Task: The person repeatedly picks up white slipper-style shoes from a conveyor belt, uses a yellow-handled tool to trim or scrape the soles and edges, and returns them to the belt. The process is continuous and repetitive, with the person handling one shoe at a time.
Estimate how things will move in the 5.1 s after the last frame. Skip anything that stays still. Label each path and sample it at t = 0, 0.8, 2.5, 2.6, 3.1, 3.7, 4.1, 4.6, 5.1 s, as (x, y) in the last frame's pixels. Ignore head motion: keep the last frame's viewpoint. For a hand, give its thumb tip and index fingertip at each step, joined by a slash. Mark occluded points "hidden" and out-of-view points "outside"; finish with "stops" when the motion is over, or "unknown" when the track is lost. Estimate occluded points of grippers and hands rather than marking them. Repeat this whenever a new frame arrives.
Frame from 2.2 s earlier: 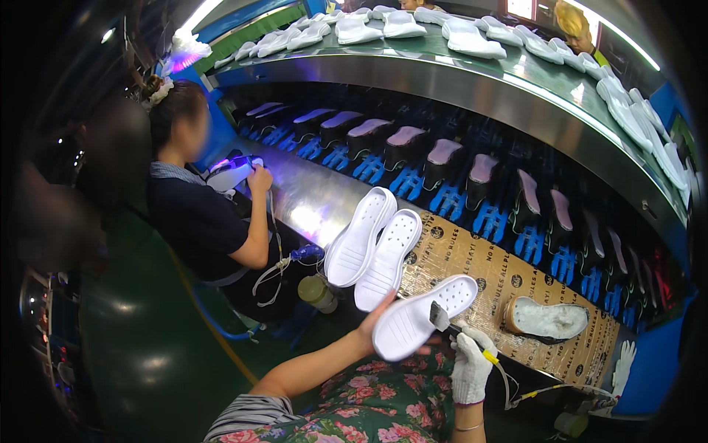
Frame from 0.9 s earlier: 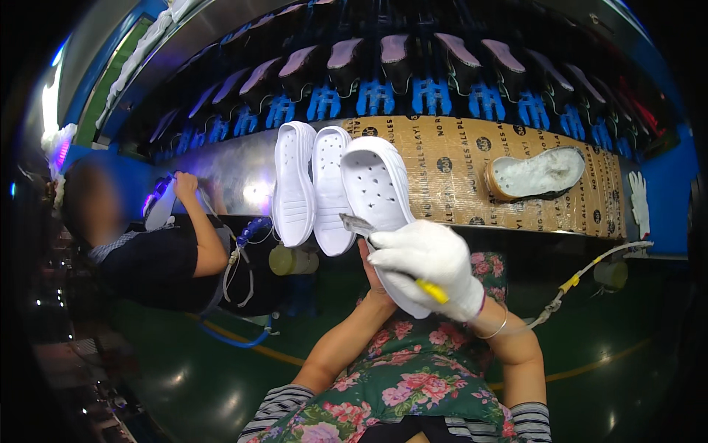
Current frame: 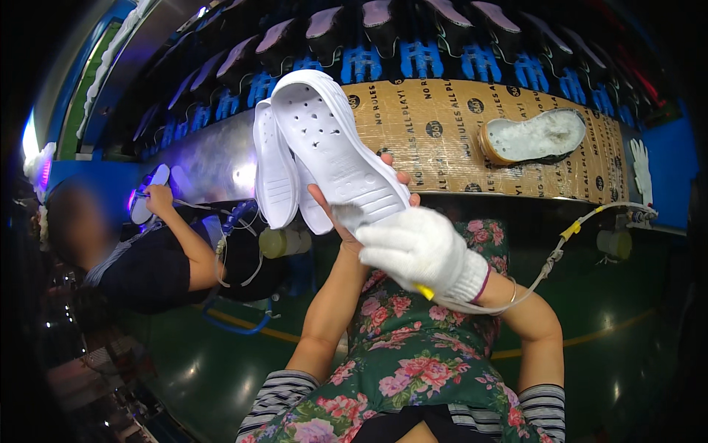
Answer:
white shoe sole: (337, 155) (380, 154) (407, 183) (407, 183) hidden hidden hidden hidden hidden
white shoe sole: outside outside outside outside outside outside outside (258, 93) (408, 253)
yellow-handled brush tool with hose: (387, 255) (416, 271) (472, 148) (476, 162) (543, 216) (500, 214) (498, 212) (529, 179) (446, 217)
left hand: (304, 187)/(371, 149) (298, 188)/(408, 183) (359, 183)/(426, 179) (358, 181)/(425, 177) unknown
right hand: (381, 261)/(371, 254) (402, 281)/(394, 275) (452, 155)/(449, 144) (451, 160)/(448, 150) (525, 211)/(529, 199) (482, 216)/(482, 200) (482, 213)/(482, 199) (518, 185)/(527, 167) (430, 227)/(426, 214)

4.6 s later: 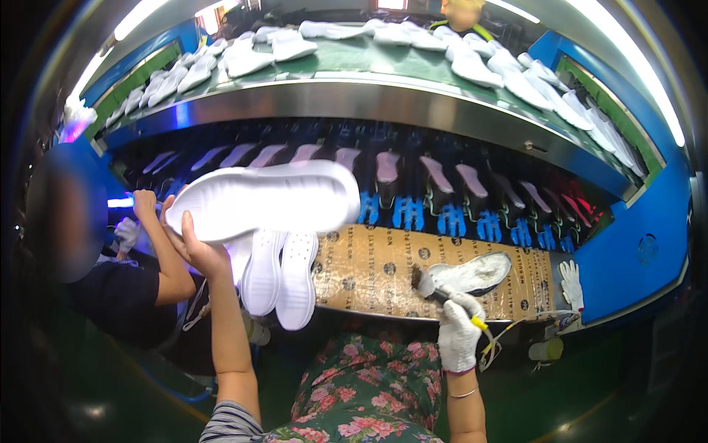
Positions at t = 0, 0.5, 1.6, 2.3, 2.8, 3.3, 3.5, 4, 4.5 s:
white shoe sole: (263, 200) (352, 360) (340, 328) (314, 296) (316, 284) (350, 289) (365, 295) (352, 266) (340, 335)
yellow-handled brush tool with hose: (454, 303) (390, 325) (364, 342) (359, 357) (349, 381) (351, 378) (347, 372) (389, 331) (385, 329)
left hand: (195, 211)/(183, 193) (326, 320)/(368, 333) (303, 312)/(356, 303) (277, 292)/(343, 283) (272, 272)/(342, 267) (303, 264)/(374, 290) (331, 269)/(376, 302) (331, 247)/(368, 253) (298, 320)/(347, 321)
right hand: (445, 308)/(452, 295) (378, 332)/(376, 322) (359, 349)/(355, 335) (348, 364)/(341, 353) (342, 384)/(333, 376) (344, 382)/(336, 375) (341, 375)/(333, 365) (379, 341)/(379, 332) (375, 332)/(375, 322)

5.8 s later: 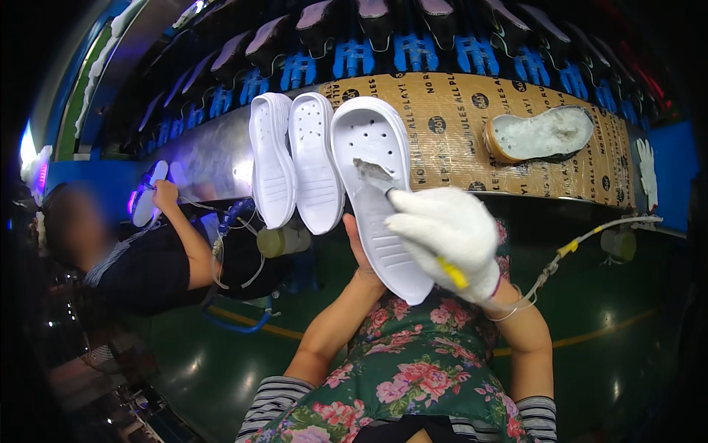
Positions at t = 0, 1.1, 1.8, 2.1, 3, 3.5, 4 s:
white shoe sole: (382, 199) (365, 155) (439, 171) (439, 170) (393, 142) (396, 185) (376, 176)
yellow-handled brush tool with hose: (415, 227) (397, 293) (396, 297) (398, 288) (403, 282) (437, 209) (488, 240)
left hand: (332, 218)/(388, 186) (302, 181)/(397, 155) (339, 157)/(425, 155) (329, 158)/(424, 151) (315, 148)/(411, 139) (341, 178)/(404, 171) (313, 207)/(394, 174)
right hand: (399, 239)/(389, 226) (393, 298)/(375, 293) (392, 305)/(376, 294) (391, 298)/(372, 287) (390, 286)/(380, 278) (422, 216)/(412, 210) (480, 252)/(484, 241)

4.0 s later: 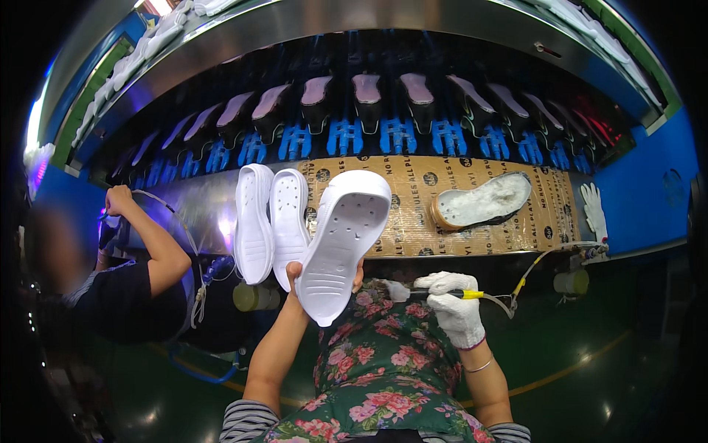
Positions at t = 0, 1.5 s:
white shoe sole: (341, 244) outside
yellow-handled brush tool with hose: (434, 292) (470, 269)
left hand: (290, 266)/(355, 242) (510, 1)/outside
right hand: (428, 303)/(430, 294) (463, 264)/(466, 255)

